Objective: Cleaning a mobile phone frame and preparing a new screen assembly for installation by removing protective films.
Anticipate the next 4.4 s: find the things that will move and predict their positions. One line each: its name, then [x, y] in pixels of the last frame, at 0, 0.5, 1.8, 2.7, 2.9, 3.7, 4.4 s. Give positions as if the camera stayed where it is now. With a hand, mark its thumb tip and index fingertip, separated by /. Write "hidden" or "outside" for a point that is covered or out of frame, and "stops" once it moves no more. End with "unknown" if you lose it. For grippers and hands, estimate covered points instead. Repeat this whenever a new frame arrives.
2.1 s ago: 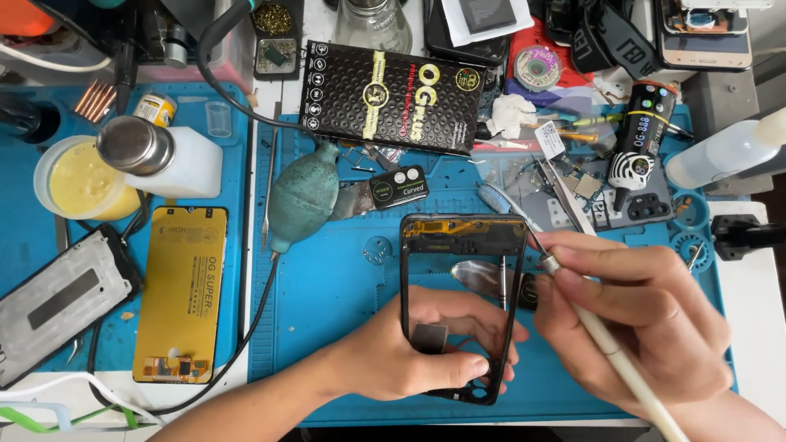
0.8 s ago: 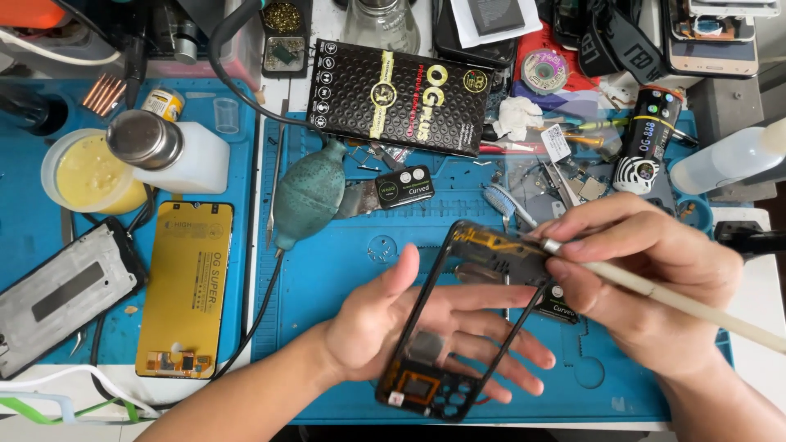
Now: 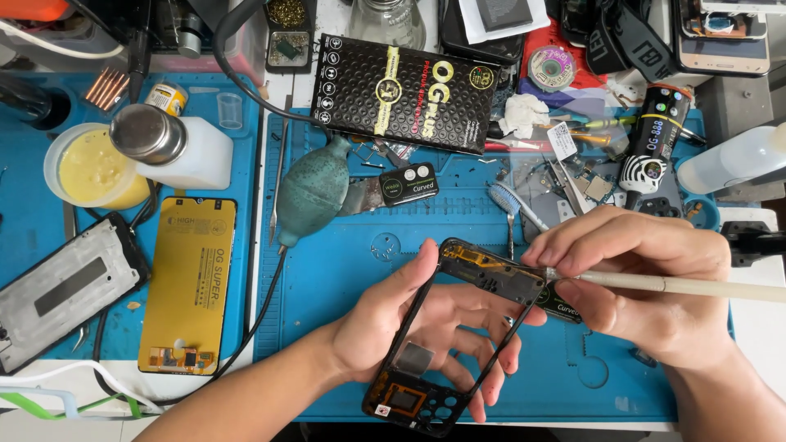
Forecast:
white-handled craft knife: [657, 284] [653, 265] [643, 252] [590, 293] [576, 296] [658, 286] [596, 284]
left hand: [434, 238]/[545, 322] [437, 239]/[541, 318] [438, 238]/[535, 321] [441, 239]/[525, 312] [446, 248]/[522, 318] [441, 242]/[536, 312] [444, 250]/[532, 304]
right hand: [563, 286]/[570, 273] [553, 277]/[556, 268] [553, 272]/[554, 259] [517, 270]/[523, 255] [512, 266]/[520, 265] [599, 213]/[646, 249] [539, 235]/[561, 248]

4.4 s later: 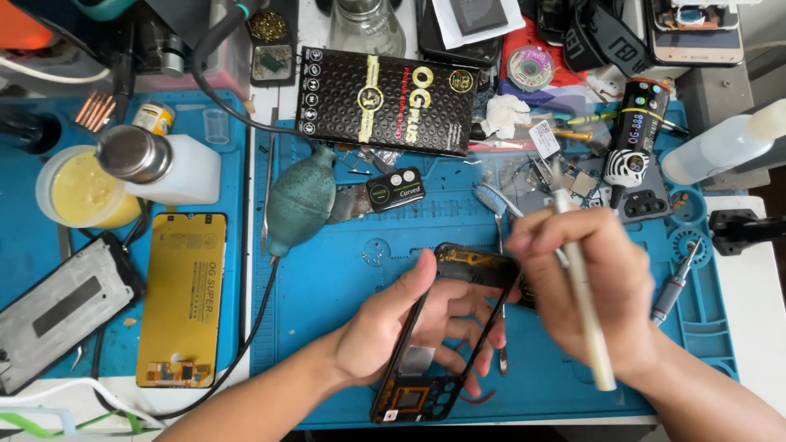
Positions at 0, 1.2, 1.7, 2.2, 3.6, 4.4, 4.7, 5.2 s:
black hollow phone frame: [447, 334] [445, 327] [440, 328] [436, 325] [434, 342] [434, 354] [431, 357] [427, 355]
white-handled craft knife: [581, 280] [645, 276] [642, 277] [639, 286] [619, 329] [590, 346] [585, 349] [579, 351]
left hand: [430, 252]/[521, 302] [417, 242]/[522, 308] [400, 244]/[514, 300] [389, 242]/[507, 289] [423, 261]/[496, 338] [430, 267]/[497, 367] [439, 266]/[507, 366] [430, 265]/[492, 369]
right hand: [524, 234]/[545, 246] [570, 289]/[571, 273] [554, 280]/[556, 274] [528, 271]/[543, 267] [502, 305]/[500, 299] [483, 314]/[482, 299] [477, 317]/[473, 300] [476, 311]/[482, 301]

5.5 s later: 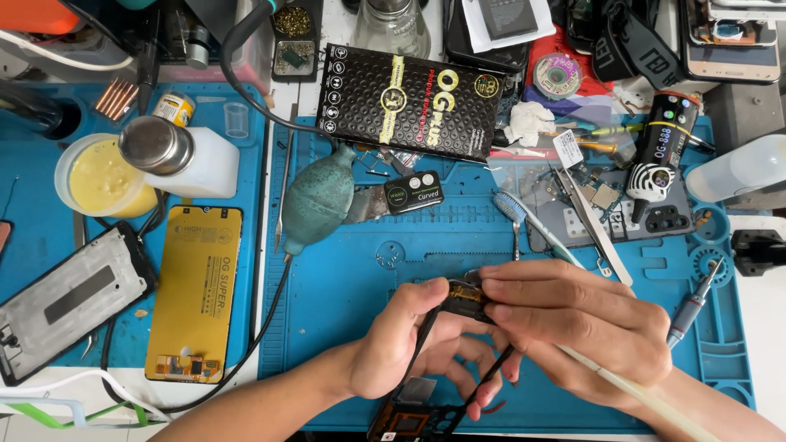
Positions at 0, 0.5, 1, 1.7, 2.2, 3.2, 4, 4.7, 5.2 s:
black hollow phone frame: [442, 363] [441, 364] [445, 365] [453, 381] [448, 375] [447, 375] [448, 398] [446, 388] [450, 374]
white-handled craft knife: [612, 377] [603, 399] [609, 369] [607, 378] [621, 379] [603, 377] [615, 372] [631, 318] [655, 303]
left hand: [447, 277]/[509, 368] [448, 279]/[509, 376] [449, 282]/[517, 378] [506, 338]/[521, 396] [495, 331]/[514, 368] [501, 333]/[523, 364] [516, 369]/[505, 418] [511, 356]/[515, 395] [501, 335]/[540, 351]
right hand: [505, 335]/[500, 315] [514, 349]/[495, 322] [515, 324]/[526, 320] [497, 336]/[507, 328] [506, 333]/[530, 334] [497, 334]/[514, 324] [486, 361]/[484, 343] [519, 310]/[510, 272] [551, 256]/[529, 244]

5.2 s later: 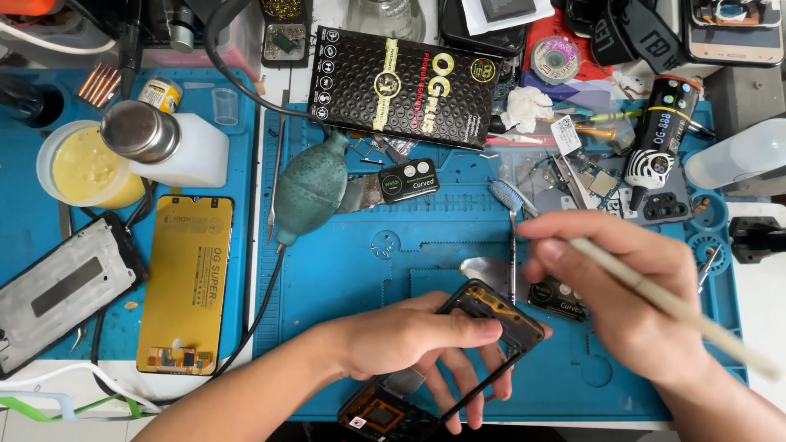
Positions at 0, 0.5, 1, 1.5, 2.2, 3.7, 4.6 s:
black hollow phone frame: [445, 366] [444, 337] [441, 333] [430, 322] [426, 308] [424, 303] [442, 311]
white-handled craft knife: [651, 292] [590, 160] [548, 205] [532, 237] stops
blue and white toothbrush: [528, 209] [528, 209] [561, 245] [550, 259] [549, 263] [589, 200] [553, 225]
left hand: [495, 326]/[535, 342] [480, 302]/[534, 280] [430, 223]/[504, 348] [403, 229]/[498, 234] [380, 225]/[481, 217] [351, 191]/[479, 209] [84, 338]/outside
right hand: [546, 246]/[524, 234] [597, 212]/[592, 178] [563, 264]/[559, 229] [568, 279]/[549, 230] [558, 286]/[547, 239] [576, 215]/[587, 172] [559, 201]/[592, 145]

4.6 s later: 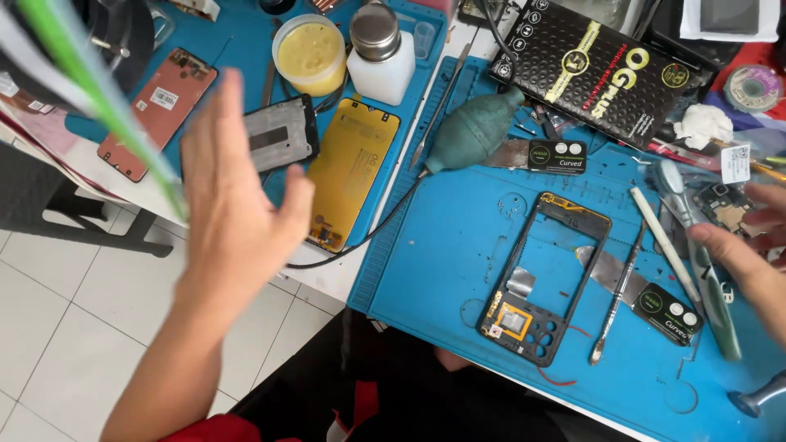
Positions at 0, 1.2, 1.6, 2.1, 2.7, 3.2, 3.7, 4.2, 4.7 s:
phone chassis with grey metal plate: [260, 139] [263, 163] [250, 190] [327, 188] [592, 136] [598, 170] [605, 173] [618, 167] [619, 166]
yellow-backed replacement screen: [348, 174] [348, 174] [362, 168] [504, 215] [738, 170] [711, 199] [706, 196] [725, 198] [723, 197]
left hand: [292, 168]/[228, 72] [289, 197]/[215, 45] [258, 197]/[223, 70] [317, 162]/[375, 121] [627, 123]/[595, 114] [622, 139]/[547, 131] [570, 151]/[596, 125] [595, 155]/[594, 120] [595, 133]/[577, 114]
right hand: [693, 225]/[749, 185] [372, 222]/[389, 206] [362, 192]/[364, 182] [516, 254]/[498, 222] [751, 224]/[688, 141] [727, 250]/[668, 188] [716, 248]/[670, 193] [730, 250]/[690, 196] [732, 247]/[686, 187]

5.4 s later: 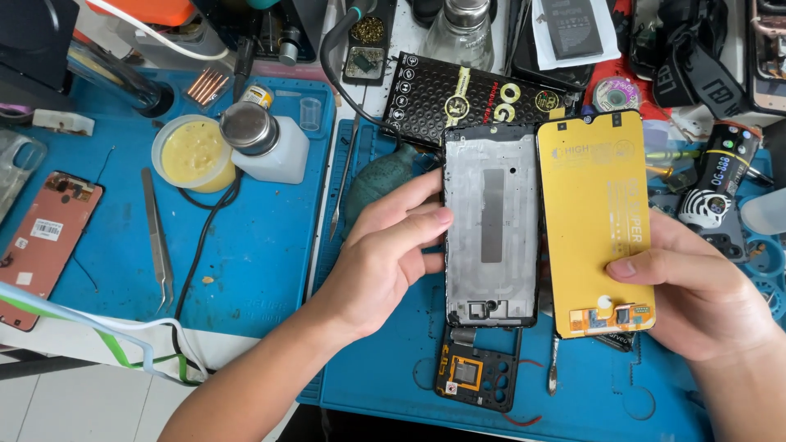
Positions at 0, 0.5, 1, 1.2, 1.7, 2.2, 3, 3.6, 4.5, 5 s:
phone chassis with grey metal plate: [491, 225] [494, 225] [487, 228] [486, 231] [481, 213] [480, 202] [534, 235] [538, 248] [526, 246] [527, 247]
yellow-backed replacement screen: [596, 223] [601, 221] [673, 177] [703, 177] [726, 177] [670, 215] [574, 241] [566, 241] [553, 247] [550, 247]
left hand: [439, 213]/[447, 169] [434, 196]/[469, 165] [426, 180]/[492, 174] [426, 186]/[483, 180] [428, 181]/[508, 171] [462, 244]/[470, 162] [536, 303]/[514, 186] [539, 303]/[515, 194] [530, 289]/[507, 197] [539, 290]/[500, 198]
right hand: [613, 271]/[561, 217] [620, 268]/[572, 214] [662, 243]/[618, 176] [692, 251]/[657, 176] outside/[700, 125] [670, 282]/[599, 220] [552, 319]/[555, 218] [556, 309]/[545, 224] [553, 295]/[531, 234] [551, 297]/[527, 238]

